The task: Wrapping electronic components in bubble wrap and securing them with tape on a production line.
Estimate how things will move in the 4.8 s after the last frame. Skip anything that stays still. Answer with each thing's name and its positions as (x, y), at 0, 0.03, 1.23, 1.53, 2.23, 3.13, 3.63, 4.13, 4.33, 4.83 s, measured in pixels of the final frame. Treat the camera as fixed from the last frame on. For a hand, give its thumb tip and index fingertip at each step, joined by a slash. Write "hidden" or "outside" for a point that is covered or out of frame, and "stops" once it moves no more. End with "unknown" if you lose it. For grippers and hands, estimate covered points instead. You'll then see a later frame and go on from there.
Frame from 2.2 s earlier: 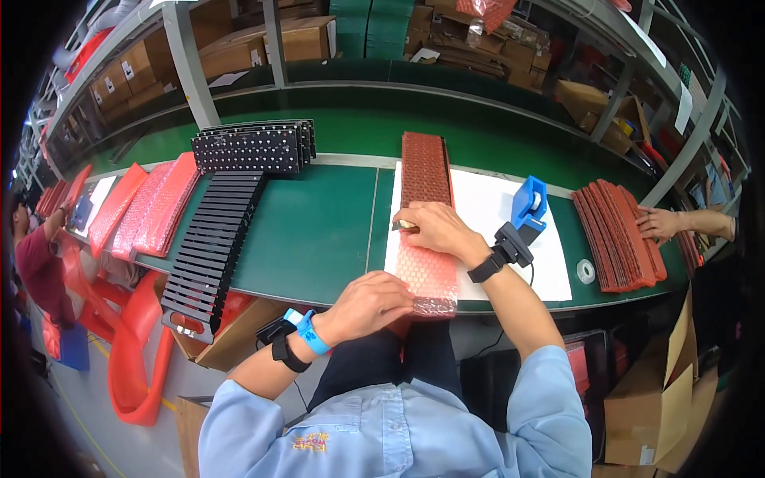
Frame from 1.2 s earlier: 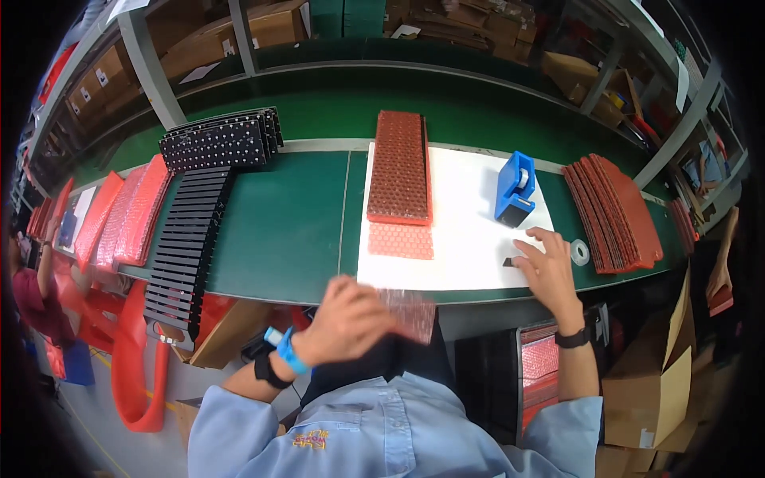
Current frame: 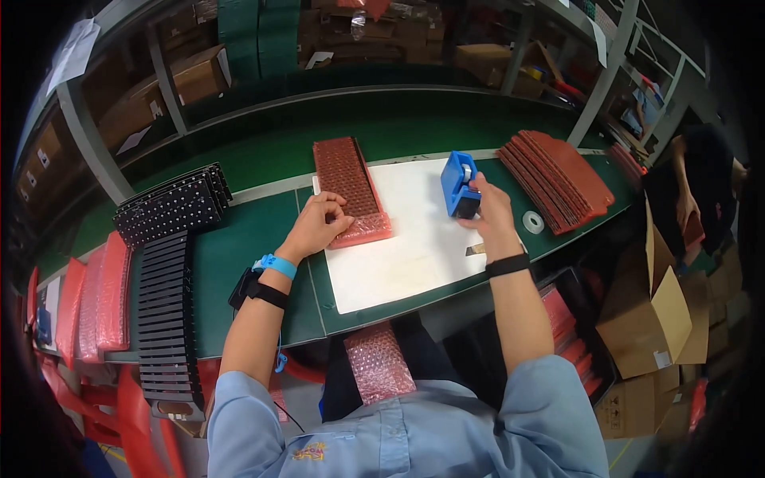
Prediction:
bubble-wrapped bundle of circuit boards: (349, 191) (350, 192) (351, 187) (348, 185) (342, 172) (360, 185) (369, 175) (372, 146) (368, 146) (359, 152)
left hand: (351, 220)/(339, 226) (351, 221)/(339, 227) (352, 217)/(338, 224) (351, 215)/(337, 222) (350, 220)/(340, 223) (350, 221)/(336, 226) (334, 187)/(331, 187) (361, 172)/(359, 144) (365, 182)/(357, 143) (362, 191)/(352, 151)
right hand: (476, 176)/(468, 187) (478, 178)/(470, 188) (491, 199)/(488, 203) (485, 207)/(489, 218) (367, 221)/(371, 203) (365, 172)/(381, 182) (360, 162)/(358, 164) (384, 161)/(357, 154) (380, 160)/(353, 153) (371, 164)/(344, 159)

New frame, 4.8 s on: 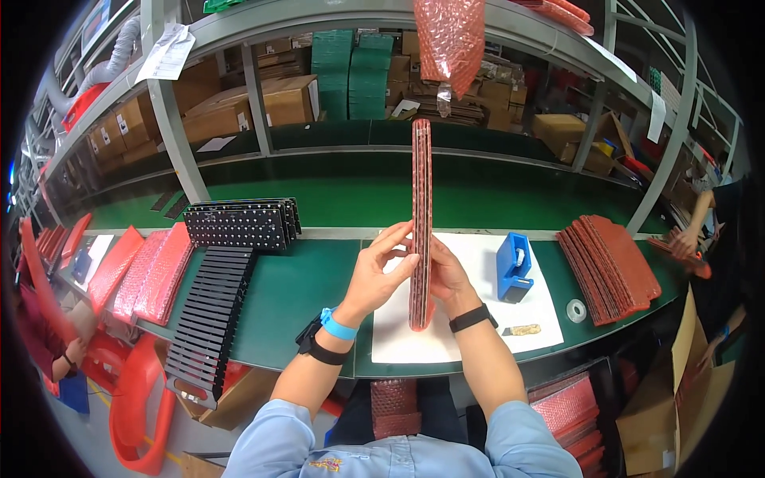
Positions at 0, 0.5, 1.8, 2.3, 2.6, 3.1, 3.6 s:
long pink bubble wrap strip: (394, 407) (394, 407) (392, 413) (493, 413) (486, 448) (420, 459) (553, 452)
left hand: (417, 258)/(415, 222) (414, 245)/(420, 217) (361, 414)/(371, 379) (392, 432)/(409, 387) (424, 466)/(459, 430) outside outside/(505, 444)
right hand: (429, 235)/(408, 225) (459, 224)/(444, 209) (418, 438)/(420, 428) (543, 426)/(554, 377) outside (444, 467)/(490, 450) outside/(610, 473)

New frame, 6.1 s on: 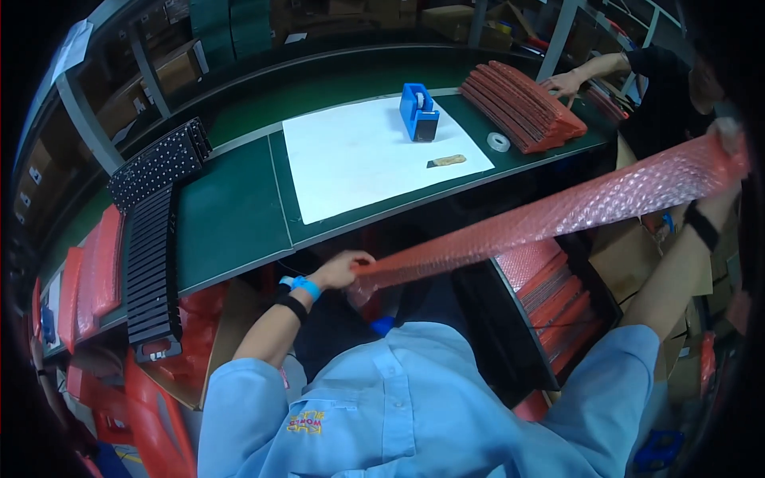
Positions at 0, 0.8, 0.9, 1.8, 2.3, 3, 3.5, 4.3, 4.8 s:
long pink bubble wrap strip: (556, 215) (472, 269) (492, 269) (483, 244) (511, 267) (508, 293) (369, 186) (312, 138) (304, 148)
black circuit board with white dots: hidden hidden hidden hidden hidden hidden (280, 97) (305, 76) (311, 112)
left hand: (373, 275)/(378, 277) (381, 272)/(369, 290) (379, 266)/(371, 278) (424, 244)/(430, 241) (392, 246)/(403, 245) (376, 274)/(384, 272) (374, 350)/(379, 338) (339, 194)/(336, 178) (330, 204)/(326, 190)

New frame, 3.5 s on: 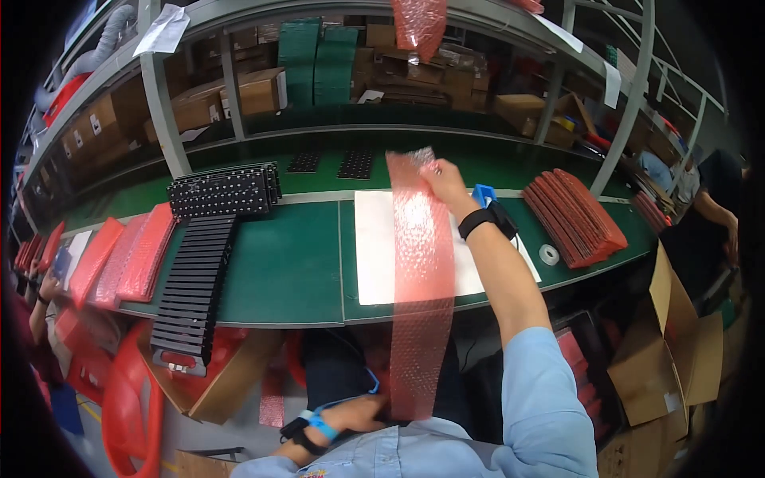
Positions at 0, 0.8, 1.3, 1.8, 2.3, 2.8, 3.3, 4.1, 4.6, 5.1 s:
long pink bubble wrap strip: (422, 275) (380, 216) (370, 224) (369, 238) (416, 277) (426, 289) (432, 311) (401, 231) (387, 232) (386, 217)
black circuit board with white dots: (356, 164) (376, 142) (385, 192) (391, 231) (388, 220) (401, 232) (406, 249) (397, 233) (390, 239) (390, 239)
black circuit board with white dots: (305, 161) (305, 161) (305, 161) (305, 161) (305, 161) (305, 161) (305, 161) (305, 161) (305, 161) (418, 145)
left hand: (386, 417)/(392, 408) (398, 280)/(398, 264) (386, 286)/(385, 271) (387, 302)/(376, 285) (401, 280)/(400, 253) (405, 279)/(410, 260) unknown
right hand: (420, 168)/(421, 169) (361, 151)/(375, 140) (380, 217)/(388, 195) (378, 256)/(389, 236) (395, 188)/(399, 175) (393, 185)/(397, 183) (399, 191)/(397, 187) (419, 262)/(420, 259) (393, 209)/(391, 205) (405, 142)/(417, 138)

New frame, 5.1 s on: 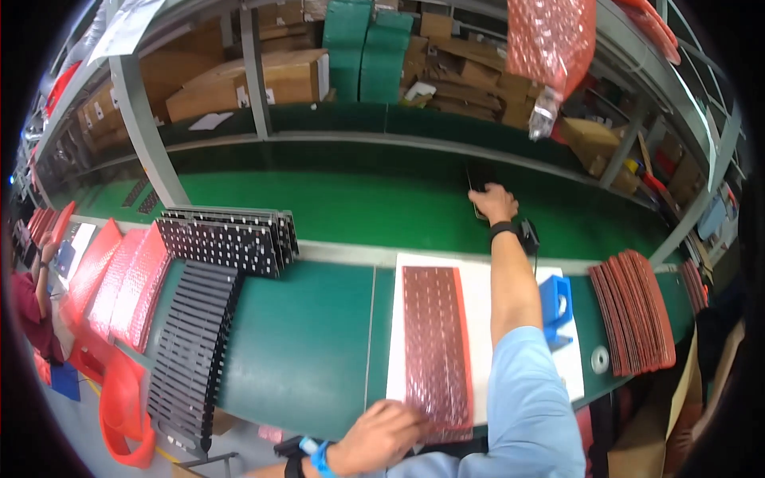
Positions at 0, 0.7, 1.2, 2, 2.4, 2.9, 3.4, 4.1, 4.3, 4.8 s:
long pink bubble wrap strip: (436, 349) (408, 444) (449, 438) (443, 415) (449, 368) (449, 324) (445, 369) (451, 314) (455, 389) (461, 438)
black circuit board with white dots: (480, 191) (402, 387) (427, 383) outside (461, 428) outside outside outside outside hidden
black circuit board with white dots: hidden hidden hidden hidden hidden (189, 274) (188, 259) (192, 244) (334, 289) (448, 354)
left hand: (415, 435)/(427, 426) (388, 444)/(388, 438) (422, 441)/(436, 431) (421, 455)/(436, 440) (424, 464)/(434, 449) (425, 477)/(430, 459) outside/(435, 466) (428, 477)/(436, 451) (426, 470)/(436, 450) (441, 439)/(453, 421)
right hand: (469, 196)/(484, 189) (401, 392)/(428, 367) (434, 272)/(438, 257) (487, 437)/(491, 440) (439, 421)/(448, 409) (215, 272)/(215, 254) (191, 254)/(196, 252) (204, 235)/(205, 234) (381, 275)/(380, 262) (476, 346)/(475, 345)

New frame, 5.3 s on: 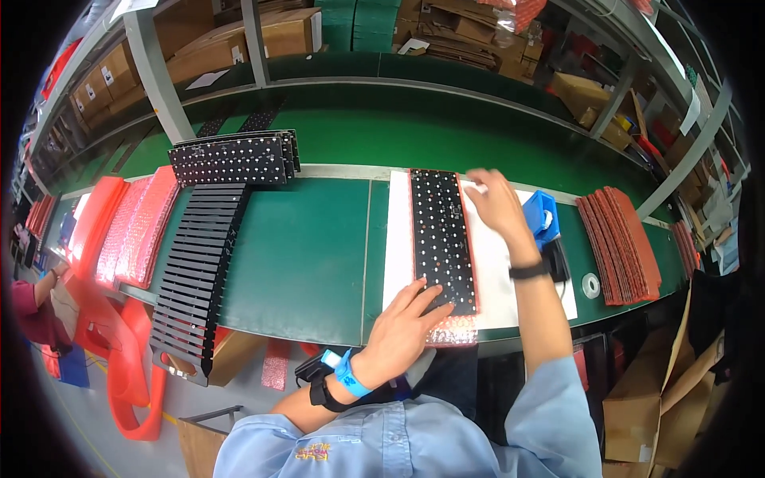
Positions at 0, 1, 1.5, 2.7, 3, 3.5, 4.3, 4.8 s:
long pink bubble wrap strip: (454, 331) (465, 331) (451, 259) (420, 319) (420, 319) (445, 326) (446, 285) (426, 245)
black circuit board with white dots: (441, 241) (463, 212) (453, 248) (395, 224) hidden hidden hidden hidden
black circuit board with white dots: (258, 119) (258, 119) (258, 119) (390, 190) (412, 227) (419, 222) (469, 166) (426, 237)
left hand: (427, 325)/(450, 306) (445, 337)/(467, 322) (439, 368)/(457, 353) (333, 302)/(337, 288) (365, 324)/(369, 310) (420, 326)/(433, 305) (452, 344)/(463, 325) (434, 374)/(450, 359)
right hand: (466, 194)/(471, 182) (466, 144)/(460, 114) (450, 307)/(446, 287) (403, 216)/(415, 186) (407, 258)/(422, 229) (429, 189)/(446, 163) (484, 121)/(479, 86) (425, 296)/(427, 270)

